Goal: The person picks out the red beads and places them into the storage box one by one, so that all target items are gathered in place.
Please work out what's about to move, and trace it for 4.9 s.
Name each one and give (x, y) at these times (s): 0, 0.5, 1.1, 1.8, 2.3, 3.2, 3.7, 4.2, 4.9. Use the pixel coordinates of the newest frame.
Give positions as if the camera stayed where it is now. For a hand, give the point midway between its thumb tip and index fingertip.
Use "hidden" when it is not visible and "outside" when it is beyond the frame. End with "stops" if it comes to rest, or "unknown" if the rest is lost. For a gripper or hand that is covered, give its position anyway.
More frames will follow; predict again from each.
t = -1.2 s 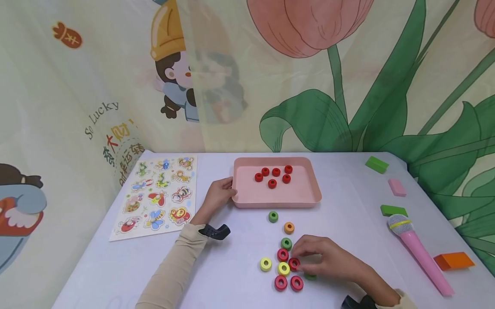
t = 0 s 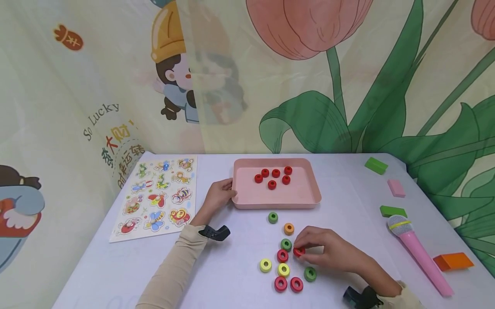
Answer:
red bead: (299, 251) (304, 217) (299, 183) (292, 170) (294, 172) stops
right hand: (294, 255) (301, 220) (298, 185) (291, 170) (291, 173) (290, 176) (293, 175) (300, 203) (295, 256)

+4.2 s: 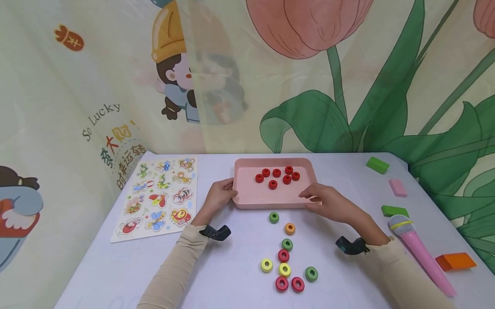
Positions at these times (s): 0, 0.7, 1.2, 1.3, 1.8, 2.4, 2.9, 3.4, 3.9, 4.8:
red bead: (298, 284) (298, 284) (297, 285) (297, 285) (297, 286) (302, 234) (300, 190) (280, 175) (250, 177) (247, 184)
right hand: (301, 203) (295, 256) (292, 294) (291, 294) (291, 294) (299, 242) (298, 193) (278, 177) (246, 179) (242, 187)

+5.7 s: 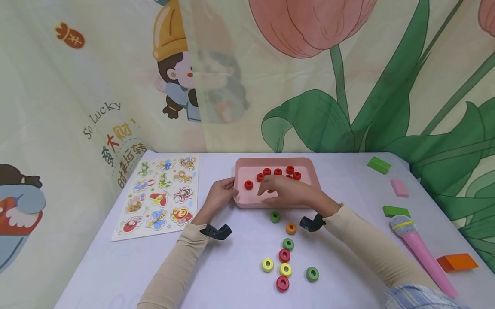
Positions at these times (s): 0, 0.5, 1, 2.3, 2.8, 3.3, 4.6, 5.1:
red bead: (282, 283) (282, 283) (282, 290) (252, 169) stops
right hand: (260, 201) (275, 247) (280, 298) (249, 171) (244, 171) (244, 173) (262, 191) (276, 235)

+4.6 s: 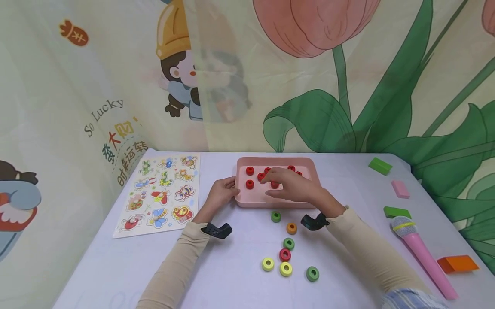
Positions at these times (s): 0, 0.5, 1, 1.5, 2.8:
red bead: (285, 254) (285, 254) (284, 255) (283, 257) (287, 182)
right hand: (263, 191) (276, 235) (278, 264) (281, 266) (284, 185)

